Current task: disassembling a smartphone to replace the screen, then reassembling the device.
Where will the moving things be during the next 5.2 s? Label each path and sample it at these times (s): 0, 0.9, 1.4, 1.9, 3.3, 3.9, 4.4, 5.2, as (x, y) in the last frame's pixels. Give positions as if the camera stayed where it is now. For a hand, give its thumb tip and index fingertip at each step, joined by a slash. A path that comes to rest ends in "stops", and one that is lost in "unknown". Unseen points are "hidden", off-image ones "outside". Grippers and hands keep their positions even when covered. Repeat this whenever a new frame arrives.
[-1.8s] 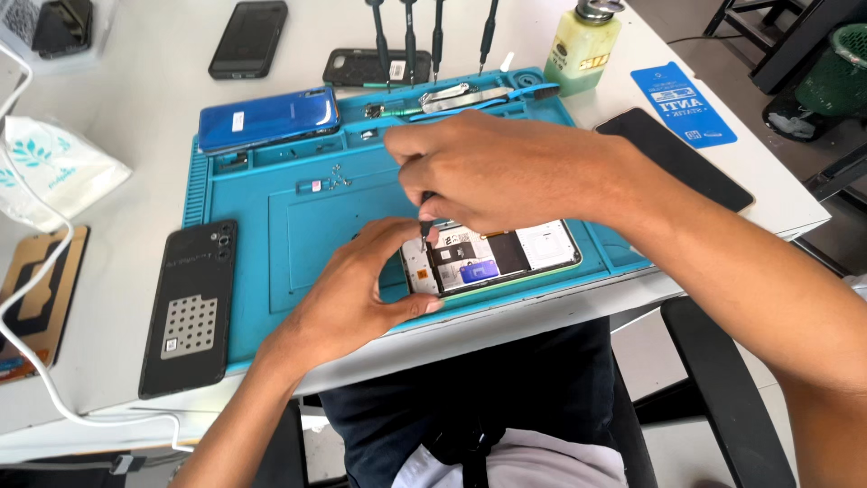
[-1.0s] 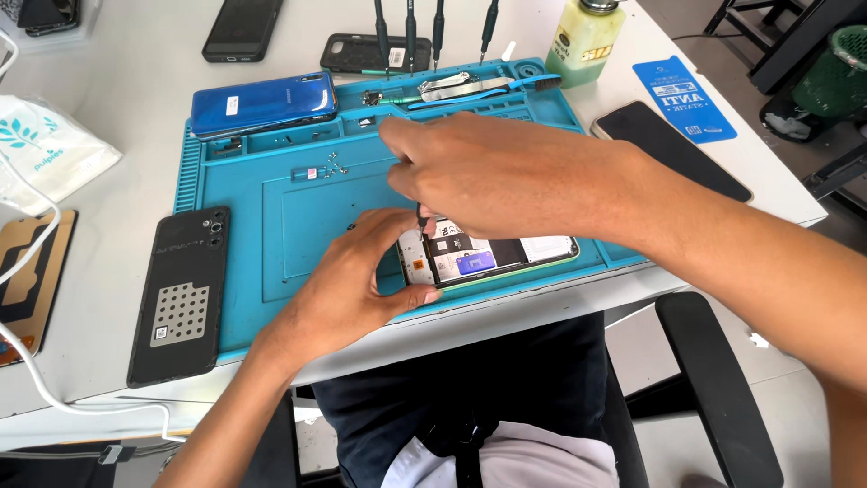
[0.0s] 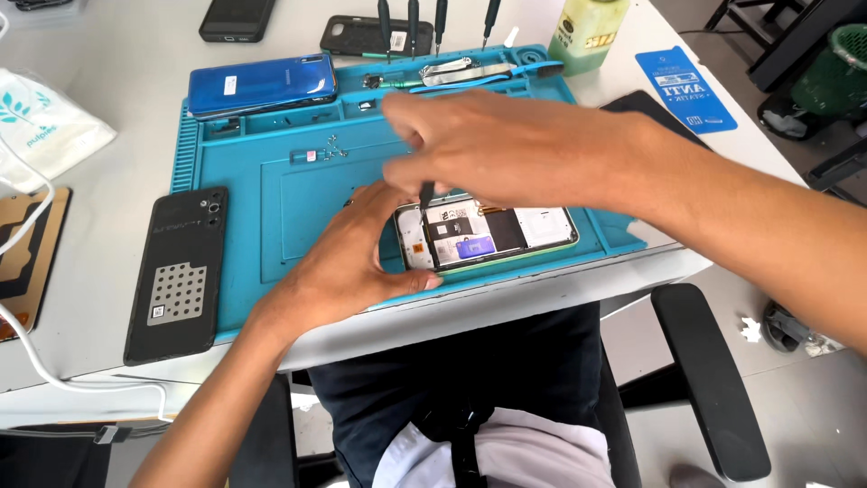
black precision screwdriver: (427, 192) (420, 204) (418, 212) (419, 201) (418, 209) (440, 155) (490, 118) (404, 208)
left hand: (439, 280)/(433, 192) (431, 281)/(421, 198) (427, 287)/(423, 196) (425, 287)/(419, 194) (412, 229)/(416, 223) (405, 217)/(412, 224) (420, 135)/(439, 134) (401, 220)/(407, 212)
right hand: (403, 183)/(441, 164) (426, 177)/(427, 193) (446, 169)/(448, 203) (387, 190)/(430, 178) (423, 177)/(477, 184) (449, 166)/(486, 152) (497, 133)/(502, 119) (439, 180)/(444, 193)

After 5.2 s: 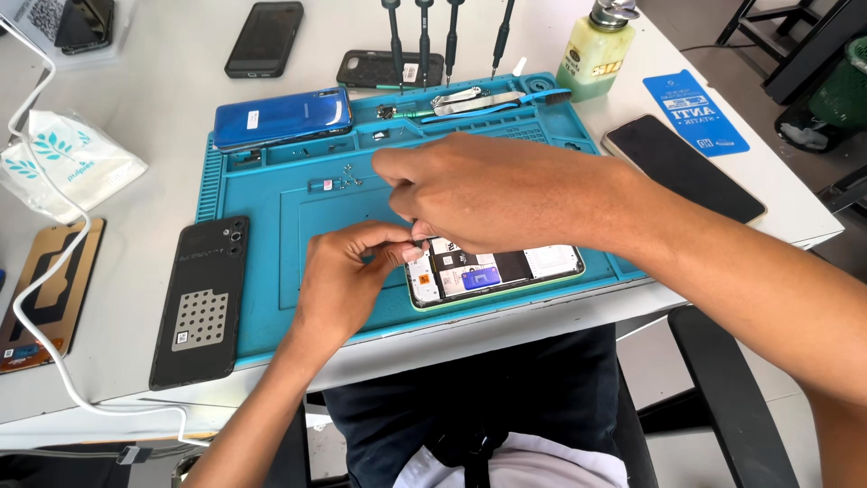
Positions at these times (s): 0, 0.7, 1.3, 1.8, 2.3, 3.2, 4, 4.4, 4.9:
black precision screwdriver: (420, 237) (425, 239) (430, 241) (423, 238) hidden hidden (420, 234) (421, 228) (457, 149)
left hand: (416, 247)/(422, 239) (420, 238)/(441, 247) (436, 246)/(423, 248) (444, 248)/(421, 241) (437, 243)/(424, 247) (427, 242)/(434, 249) (425, 243)/(426, 256) (436, 247)/(434, 226) (442, 192)/(444, 170)
right hand: (453, 209)/(458, 222) (439, 213)/(475, 239) (431, 224)/(461, 239) (445, 205)/(471, 223) (423, 223)/(456, 227) (442, 217)/(433, 239) (432, 227)/(413, 243) (420, 251)/(369, 227) (465, 154)/(467, 147)

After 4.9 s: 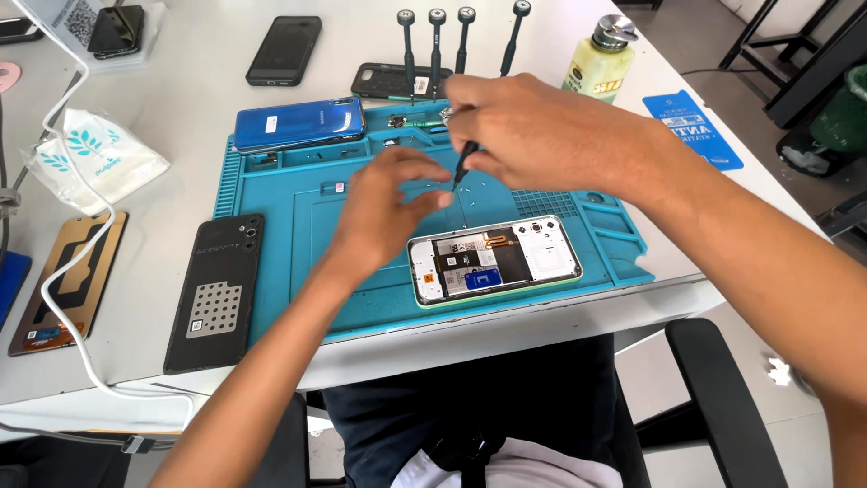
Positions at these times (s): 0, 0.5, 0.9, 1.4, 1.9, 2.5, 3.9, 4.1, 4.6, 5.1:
black precision screwdriver: (466, 157) (473, 156) (439, 232) (430, 242) hidden hidden hidden hidden hidden hidden
left hand: (450, 197)/(453, 177) (453, 171)/(456, 176) (437, 251)/(437, 252) (434, 252)/(442, 245) (428, 243)/(452, 228) (462, 249)/(430, 254) (456, 252)/(468, 248) (460, 267)/(444, 243) (445, 273)/(446, 258) (455, 269)/(450, 252)
right hand: (473, 162)/(475, 155) (480, 165)/(480, 154) (443, 239)/(465, 232) (460, 226)/(452, 241) (454, 227)/(481, 244) (456, 234)/(480, 234) (442, 236)/(427, 245) (440, 248)/(439, 232) (448, 244)/(454, 233) (439, 243)/(438, 242)

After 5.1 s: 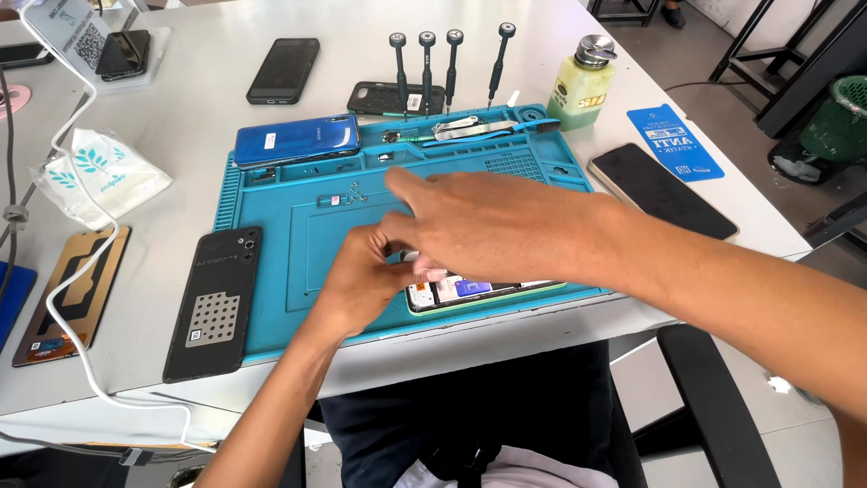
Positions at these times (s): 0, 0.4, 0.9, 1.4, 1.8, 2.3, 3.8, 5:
black precision screwdriver: hidden (425, 248) (460, 165) (466, 155) (419, 246) (413, 257) hidden hidden
left hand: (444, 274)/(439, 257) (444, 271)/(434, 245) (436, 214)/(438, 186) (433, 179)/(441, 183) (420, 263)/(418, 265) (417, 269)/(413, 272) (424, 269)/(420, 267) (425, 278)/(428, 263)
right hand: (425, 248)/(425, 247) (447, 244)/(439, 233) (476, 168)/(460, 160) (477, 153)/(473, 145) (430, 236)/(450, 238) (433, 236)/(438, 247) (430, 252)/(429, 266) (420, 247)/(407, 260)

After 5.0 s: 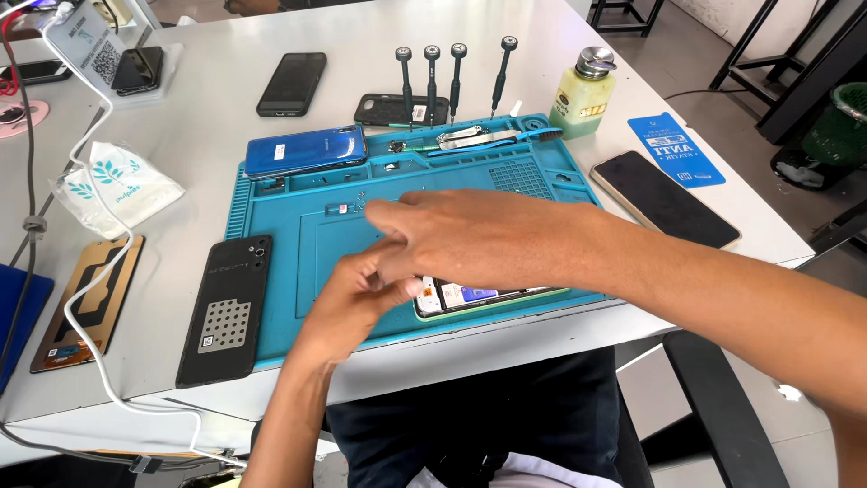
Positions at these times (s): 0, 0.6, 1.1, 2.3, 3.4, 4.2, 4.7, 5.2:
black precision screwdriver: hidden hidden hidden hidden (435, 193) (433, 258) (434, 283) (441, 278)
left hand: (431, 284)/(434, 270) (437, 287)/(421, 264) (432, 292)/(432, 274) (434, 284)/(425, 259) (424, 226)/(428, 204) (436, 276)/(435, 282) (444, 290)/(447, 284) (431, 277)/(447, 294)
right hand: (427, 254)/(414, 267) (442, 237)/(422, 239) (430, 262)/(416, 259) (427, 262)/(426, 246) (447, 189)/(444, 186) (439, 260)/(472, 254) (454, 265)/(436, 284) (441, 279)/(457, 286)

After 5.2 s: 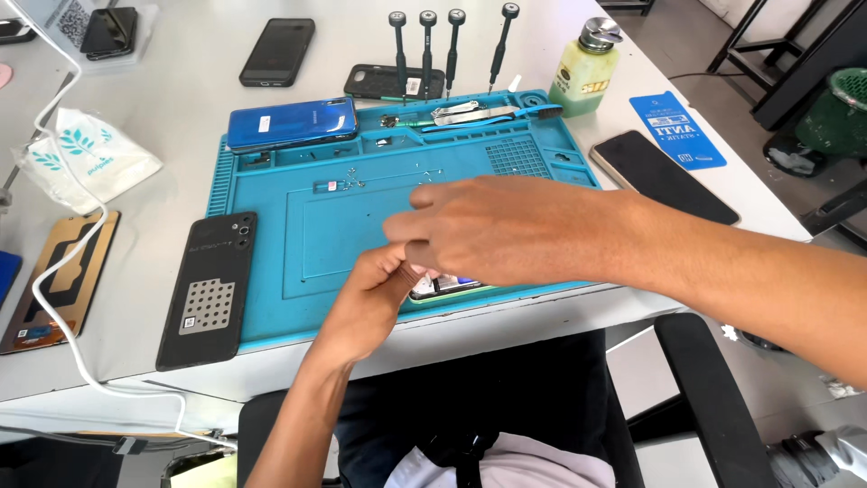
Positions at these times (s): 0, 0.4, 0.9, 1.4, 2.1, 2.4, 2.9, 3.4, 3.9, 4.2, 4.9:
left hand: (427, 258)/(444, 276) (458, 266)/(448, 261) (438, 259)/(448, 270) (440, 262)/(443, 276) (438, 271)/(444, 263) (455, 279)/(435, 262) (434, 271)/(437, 275) (451, 275)/(446, 265) (439, 272)/(443, 258) (458, 287)/(433, 264) (443, 265)/(439, 270)
right hand: (438, 260)/(454, 268) (462, 265)/(495, 262) (461, 235)/(449, 260) (451, 256)/(460, 268) (453, 243)/(467, 255) (469, 236)/(484, 250) (446, 254)/(467, 263) (463, 239)/(473, 252) (454, 256)/(452, 267) (457, 251)/(473, 265) (454, 246)/(466, 253)

